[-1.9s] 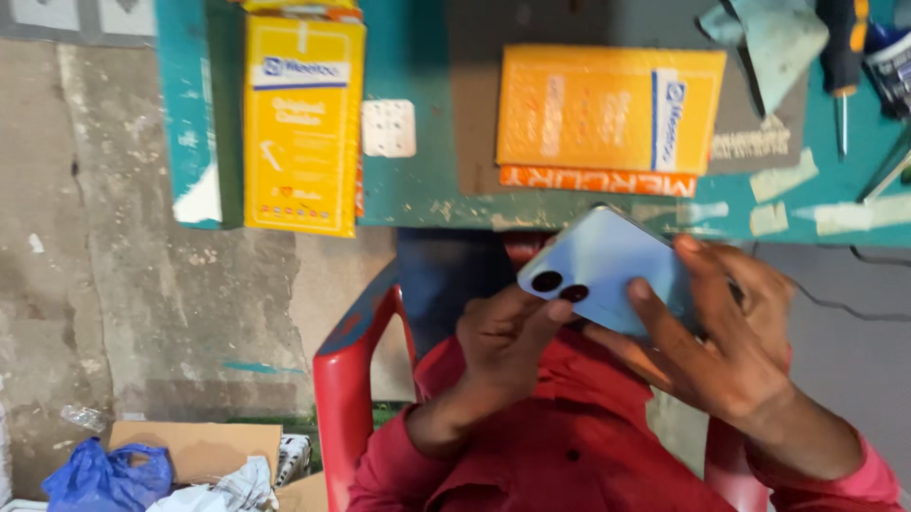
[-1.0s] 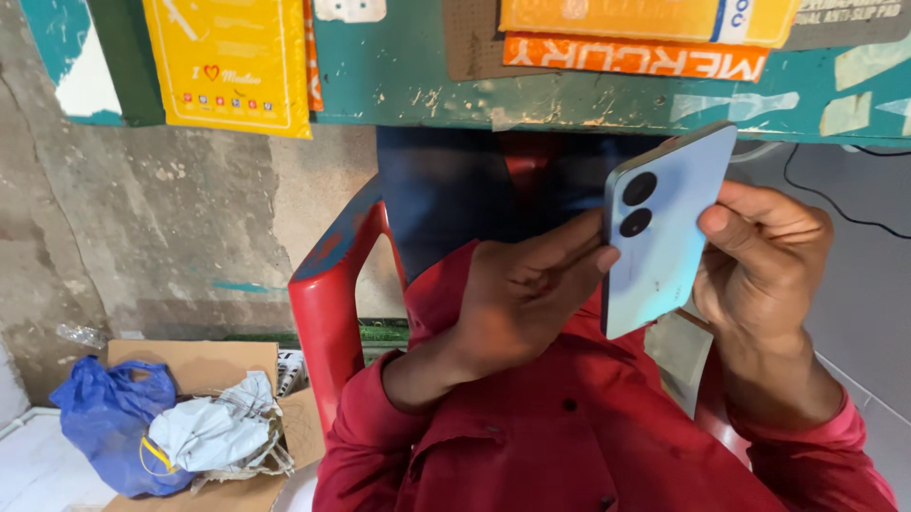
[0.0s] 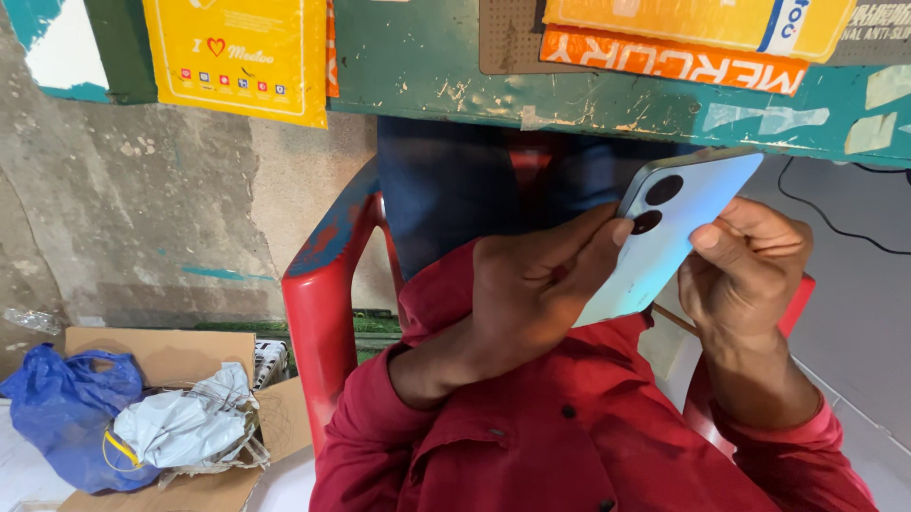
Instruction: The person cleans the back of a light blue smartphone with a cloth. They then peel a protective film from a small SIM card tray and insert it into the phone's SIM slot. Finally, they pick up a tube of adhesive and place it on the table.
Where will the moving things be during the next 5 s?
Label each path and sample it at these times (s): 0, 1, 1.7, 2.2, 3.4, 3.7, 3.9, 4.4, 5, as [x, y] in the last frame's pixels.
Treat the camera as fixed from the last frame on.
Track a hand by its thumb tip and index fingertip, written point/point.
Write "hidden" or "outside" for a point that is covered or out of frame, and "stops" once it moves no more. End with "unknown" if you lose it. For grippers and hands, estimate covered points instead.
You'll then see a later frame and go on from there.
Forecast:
light blue smartphone: [666, 235] [662, 302] [665, 313] [688, 327] [673, 318] [655, 327] [637, 329] [628, 323] [619, 325]
left hand: [621, 231]/[626, 202] [607, 284]/[610, 266] [628, 323]/[625, 291] [639, 330]/[641, 305] [644, 323]/[658, 282] [622, 334]/[630, 303] [571, 354]/[586, 326] stops
right hand: [708, 231]/[701, 208] [715, 305]/[716, 260] [671, 319]/[687, 277] [688, 325]/[688, 291] [686, 307]/[673, 278] [697, 312]/[678, 290] [700, 301]/[680, 280] [661, 312]/[637, 284] [623, 320]/[608, 294]

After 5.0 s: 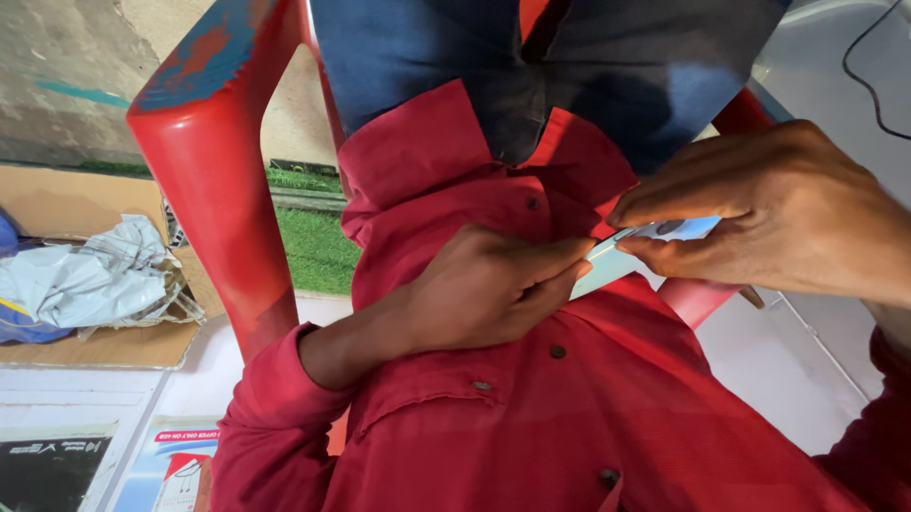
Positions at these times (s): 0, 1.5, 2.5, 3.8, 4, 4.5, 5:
light blue smartphone: [633, 252] [752, 182] hidden hidden hidden hidden hidden
left hand: [576, 281]/[592, 243] [583, 269]/[608, 207] unknown
right hand: [637, 245]/[625, 213] [709, 257]/outside unknown

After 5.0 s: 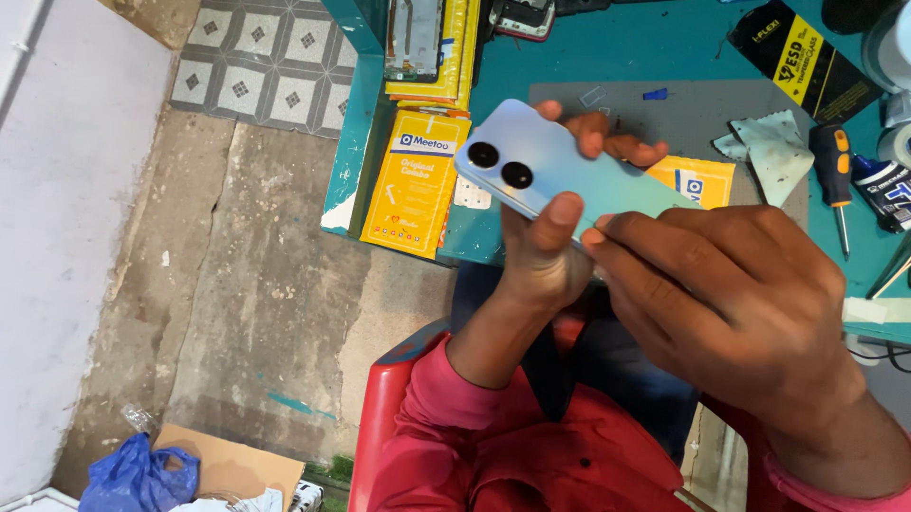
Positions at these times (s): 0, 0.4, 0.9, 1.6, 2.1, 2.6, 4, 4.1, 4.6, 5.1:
light blue smartphone: [576, 182] [568, 208] [572, 229] [573, 261] [591, 234] [587, 249] [629, 292] [631, 292] [647, 292] [649, 297]
left hand: [576, 203]/[561, 134] [493, 182]/[557, 135] [491, 211]/[576, 130] [545, 288]/[636, 179] [600, 242]/[606, 217] [598, 266]/[603, 235] [625, 325]/[634, 290] [626, 328]/[634, 288] [628, 325]/[643, 281] [632, 327]/[645, 284]
right hand: [616, 259]/[602, 242] [671, 254]/[694, 243] [667, 298]/[699, 287] [648, 344]/[642, 315] [651, 313]/[674, 285] [652, 300]/[676, 280] [690, 262]/[715, 246] [693, 264]/[715, 249] [700, 271]/[715, 258] [678, 285]/[709, 252]

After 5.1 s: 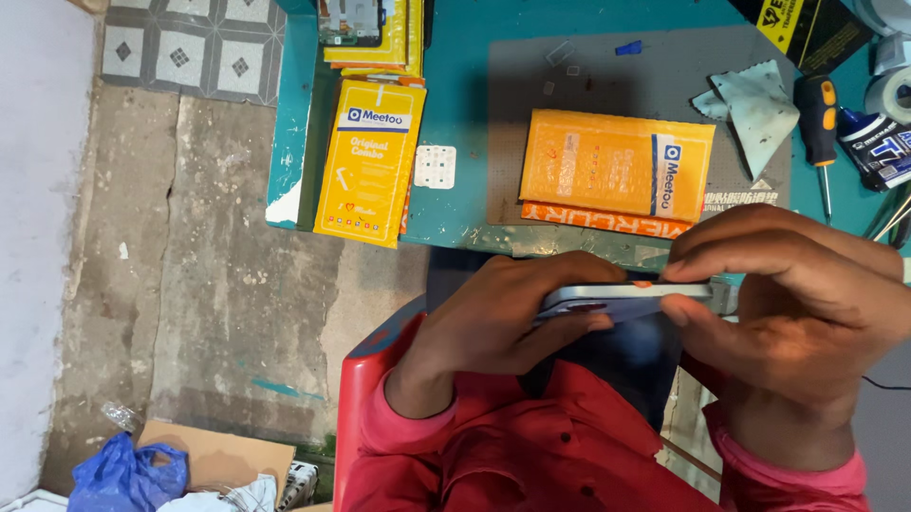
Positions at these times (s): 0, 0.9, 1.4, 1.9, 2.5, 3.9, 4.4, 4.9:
light blue smartphone: [623, 300] [625, 297] [616, 281] [597, 268] [558, 150] [573, 230] [574, 252] [567, 247]
left hand: [606, 331]/[620, 282] [605, 333]/[609, 281] [595, 319]/[595, 268] [595, 289]/[593, 236] [575, 141]/[552, 103] [565, 251]/[576, 220] [556, 260]/[567, 246] [542, 255]/[563, 238]
right hand: [654, 290]/[689, 253] [621, 297]/[630, 251] [614, 268]/[622, 239] [601, 240]/[602, 206] [557, 260]/[591, 190] [596, 267]/[647, 237] [595, 277]/[627, 252] [577, 270]/[615, 242]

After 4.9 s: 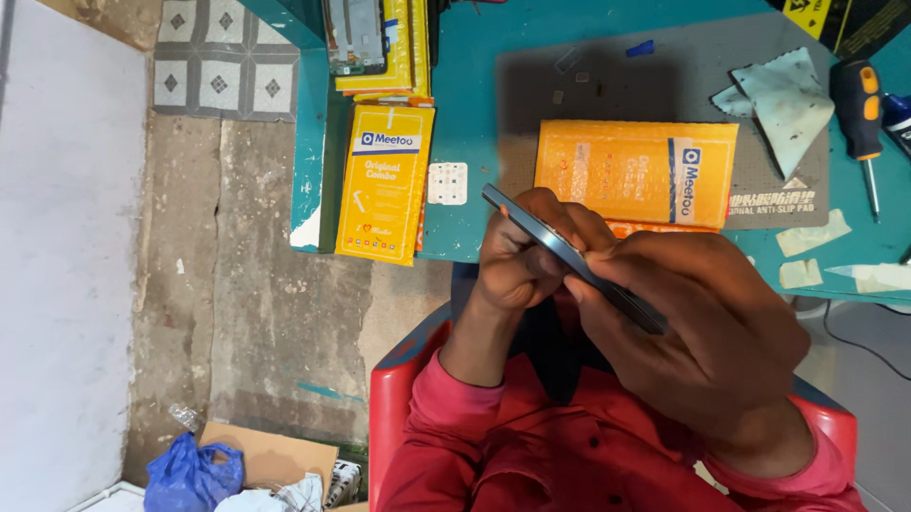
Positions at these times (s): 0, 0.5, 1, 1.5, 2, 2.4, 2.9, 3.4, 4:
light blue smartphone: [569, 256] [561, 246] [531, 242] [547, 231] [550, 217] [546, 205] [565, 192] [653, 132] [475, 199]
left hand: [547, 263]/[569, 244] [536, 258]/[552, 241] [527, 258]/[559, 239] [554, 227]/[565, 196] [542, 206]/[567, 184] [499, 173]/[559, 165] [495, 165]/[554, 140] [544, 151]/[560, 114] [447, 179]/[485, 171]
right hand: [578, 281]/[612, 254] [563, 280]/[604, 255] [574, 292]/[596, 270] [595, 248]/[627, 227] [608, 228]/[631, 212] [615, 225]/[627, 199] [649, 258]/[644, 234] [726, 199]/[739, 168] [545, 275]/[546, 242]

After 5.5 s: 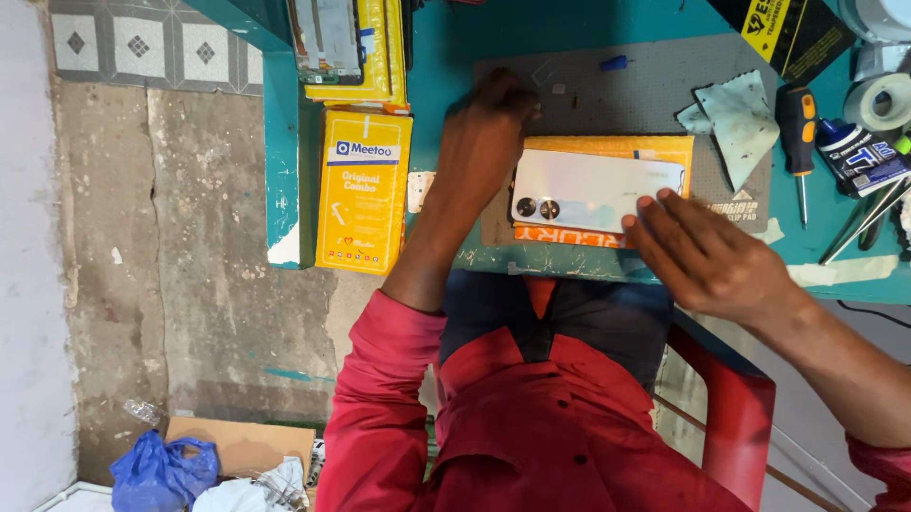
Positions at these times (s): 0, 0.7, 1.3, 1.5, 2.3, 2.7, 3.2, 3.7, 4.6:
small SIM card tray: [545, 73] [545, 73] [545, 73] [552, 95] [589, 219] [602, 290] [601, 279] [598, 268] [603, 270]
tiny SIM card: hidden [543, 131] [601, 195] [685, 167] [631, 253] [623, 278] [625, 262] [617, 255] hidden
left hand: [531, 113]/[533, 109] [537, 139]/[538, 131] [583, 196]/[591, 198] [546, 102]/[551, 76] [575, 231]/[572, 212] [586, 295]/[586, 274] [571, 299]/[590, 268] [571, 292]/[589, 264] [583, 282]/[589, 270]
right hand: [646, 238]/[637, 214] [667, 238]/[653, 213] [615, 202]/[617, 186] [684, 176]/[696, 161] [641, 258]/[647, 247] [625, 288]/[637, 286] [631, 272]/[637, 270] [625, 261]/[629, 257] [614, 271]/[630, 265]

